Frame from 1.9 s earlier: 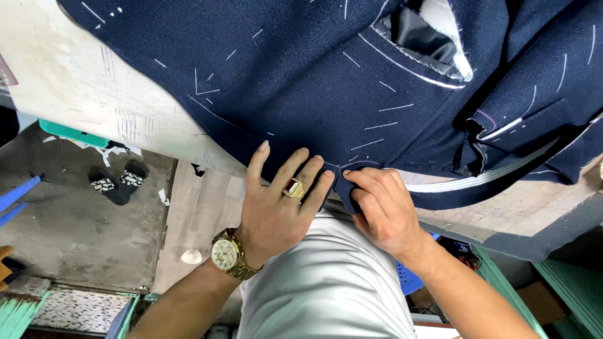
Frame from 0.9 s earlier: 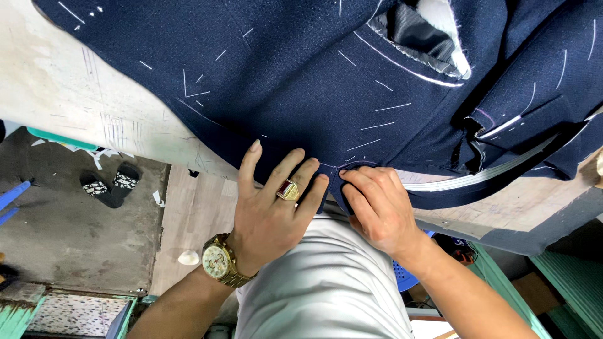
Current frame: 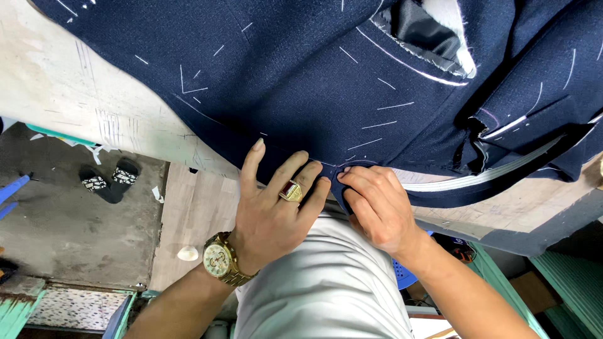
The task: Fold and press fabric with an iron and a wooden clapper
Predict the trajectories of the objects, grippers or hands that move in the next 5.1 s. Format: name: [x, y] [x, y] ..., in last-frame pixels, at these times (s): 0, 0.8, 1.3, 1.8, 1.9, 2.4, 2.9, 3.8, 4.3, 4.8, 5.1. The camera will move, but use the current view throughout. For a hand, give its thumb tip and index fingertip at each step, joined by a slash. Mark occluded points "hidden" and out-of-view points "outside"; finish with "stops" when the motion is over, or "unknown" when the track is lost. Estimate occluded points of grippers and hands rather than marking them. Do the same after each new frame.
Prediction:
navy suit jacket: [316, 80] [330, 87] [374, 106] [392, 91] [390, 90] [355, 87] [339, 84] stops
navy and white collar strip: [466, 186] [459, 203] [465, 218] [468, 223] [467, 222] [465, 215] [461, 209] [462, 206] [460, 207] [454, 204] [452, 206]
left hand: [326, 178]/[328, 184] [313, 169]/[312, 191] [330, 179]/[326, 178] [331, 175]/[325, 173] [331, 177]/[325, 174] [305, 195]/[315, 192] [310, 185]/[317, 187] [313, 186]/[320, 188] [314, 184]/[320, 187] stops
right hand: [355, 198]/[342, 194] [347, 197]/[345, 184] [343, 186]/[346, 175] [340, 185]/[343, 172] [339, 184]/[344, 174] [358, 201]/[345, 195] [364, 199]/[347, 198] [361, 197]/[345, 195] [353, 199]/[341, 197] [349, 197]/[341, 202] [351, 198]/[343, 201]

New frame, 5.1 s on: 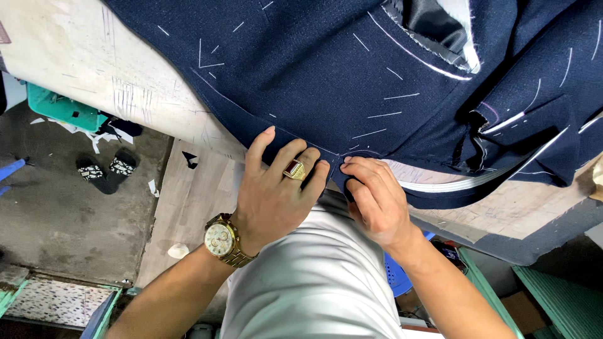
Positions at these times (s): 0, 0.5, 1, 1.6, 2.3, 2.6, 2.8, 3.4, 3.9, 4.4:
navy suit jacket: [347, 77] [347, 77] [347, 77] [378, 72] [430, 87] [434, 88] [436, 84] [496, 165] [496, 165] outside
navy and white collar strip: [452, 192] [455, 192] [457, 194] [464, 208] [461, 222] [462, 218] [464, 219] [384, 325] outside outside
left hand: [322, 160]/[324, 167] [324, 160]/[326, 166] [324, 164]/[325, 167] [327, 158]/[332, 163] [334, 165]/[335, 162] [339, 163]/[329, 154] [340, 158]/[331, 151] outside/[364, 337] outside [322, 153]/[347, 127]
right hand: [355, 181]/[347, 186] [356, 180]/[344, 183] [354, 178]/[345, 183] [352, 177]/[352, 178] [346, 169]/[353, 156] [347, 165]/[354, 150] [346, 165]/[355, 149] [420, 299]/[443, 272] outside/[434, 318] outside

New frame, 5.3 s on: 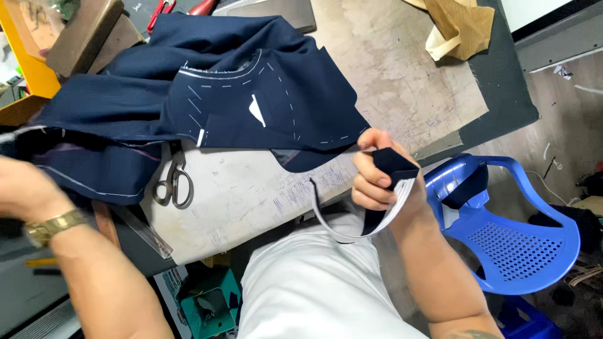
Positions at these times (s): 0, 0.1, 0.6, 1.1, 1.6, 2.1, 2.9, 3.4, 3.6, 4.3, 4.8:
navy suit jacket: [193, 99] [205, 95] [166, 81] [184, 102] stops
navy and white collar strip: [372, 226] [368, 218] [363, 230] [320, 141] [339, 130] [337, 131] [322, 124] [324, 121] [323, 120] [295, 106] [293, 105]
dark wooden clapper: [278, 11] [278, 11] [278, 11] [278, 11] [278, 11] [262, 12] [357, 123] stops
steam iron: hidden hidden outside outside outside outside outside outside [348, 34] [354, 35] [354, 35]
left hand: [7, 142]/[26, 160] [146, 129]/[149, 130] [69, 63]/[62, 61] [307, 122]/[302, 123] [286, 100]/[271, 92] [292, 110]/[274, 109] [288, 106]/[286, 117] [286, 102]/[288, 113] [287, 101]/[288, 112] [292, 101]/[290, 114] [287, 98]/[287, 112]
right hand: [383, 136]/[365, 147] [386, 134]/[369, 143] [369, 154]/[360, 153] [327, 99]/[306, 103] [370, 140]/[386, 139] [282, 40]/[274, 10] outside outside [338, 23]/[338, 14] [315, 131]/[301, 125] [313, 139]/[305, 129]

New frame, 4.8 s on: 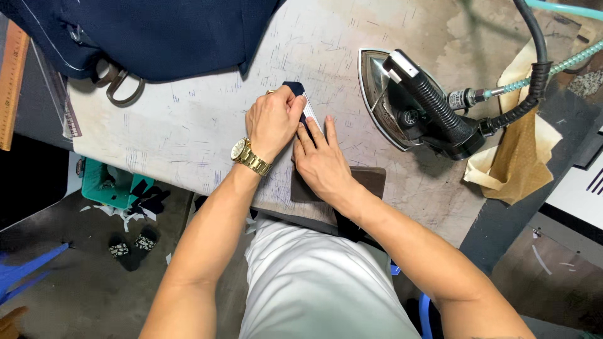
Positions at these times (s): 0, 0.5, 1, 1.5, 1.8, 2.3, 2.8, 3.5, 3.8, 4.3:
navy and white collar strip: [303, 108] [305, 110] [305, 108] [321, 157] [319, 156] stops
steam iron: [416, 104] [416, 104] [416, 104] [408, 102] [398, 100] [343, 119] [331, 102] [349, 126] [347, 128] [362, 128]
left hand: [302, 99]/[290, 112] [305, 96]/[301, 91] [306, 99]/[304, 92] [301, 99]/[304, 93] [299, 99]/[299, 93] [297, 101]/[296, 96] [295, 99]/[292, 102] stops
right hand: [295, 155]/[297, 138] [294, 157]/[299, 142] [294, 158]/[299, 143] [430, 148]/[433, 121] [381, 90]/[395, 82] [329, 117]/[347, 108] [317, 98]/[351, 90] [344, 131]/[363, 119] [338, 135]/[363, 126] [353, 133]/[372, 124]

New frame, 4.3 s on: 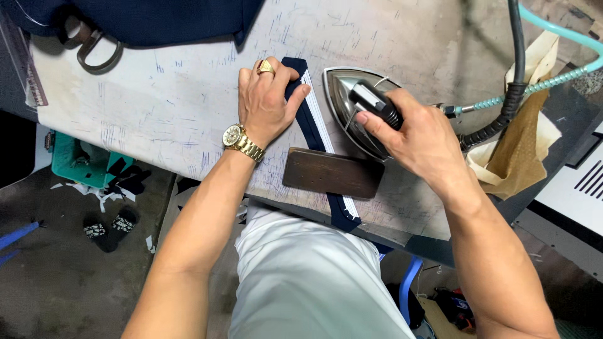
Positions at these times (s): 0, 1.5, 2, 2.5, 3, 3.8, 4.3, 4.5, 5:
steam iron: [369, 111] [377, 100] [359, 113] [347, 110] [372, 114] [350, 65] [372, 103] [359, 108] [338, 91]
left hand: [307, 85]/[293, 78] [305, 88]/[293, 100] [298, 86]/[289, 92] [295, 82]/[286, 91] [297, 81]/[286, 92] [295, 77]/[286, 91] [293, 85]/[283, 92] [294, 84]/[286, 92] [283, 77]/[277, 98]
right hand: [362, 116]/[382, 107] [383, 100]/[398, 86] [352, 119]/[380, 113] [335, 114]/[374, 108] [364, 119]/[388, 114] [339, 42]/[371, 51] [361, 99]/[381, 102] [351, 113]/[372, 106] [322, 73]/[358, 85]

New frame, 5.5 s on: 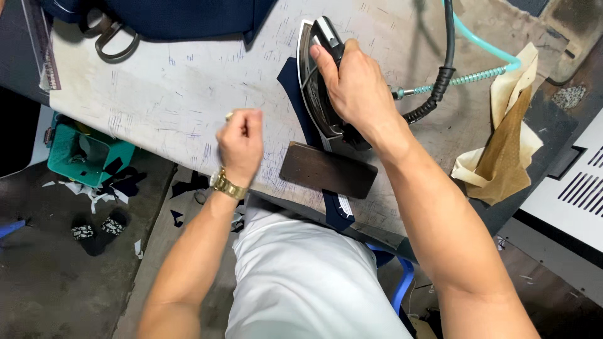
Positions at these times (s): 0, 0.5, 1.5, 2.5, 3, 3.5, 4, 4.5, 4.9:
navy and white collar strip: [311, 135] [311, 135] [311, 135] [315, 143] [315, 120] [308, 116] [308, 103] [322, 34] [323, 6]
dark wooden clapper: [328, 170] [337, 175] [312, 86] [349, 166] [346, 145] [352, 116] [352, 114] [355, 85] [351, 79]
steam iron: [330, 80] [331, 93] [430, 61] [459, 81] stops
left hand: [260, 116]/[264, 126] [322, 191]/[338, 167] [339, 98]/[311, 63] [332, 256]/[331, 248] [316, 162]/[319, 163] [303, 61]/[302, 71] [305, 53]/[303, 70] outside outside
right hand: [318, 51]/[340, 72] [320, 59]/[344, 74] [451, 8]/[452, 28] [338, 178]/[332, 156] [337, 125]/[339, 121] [340, 92]/[342, 93] [343, 94]/[344, 95] [345, 65]/[342, 67] [344, 57]/[343, 60]

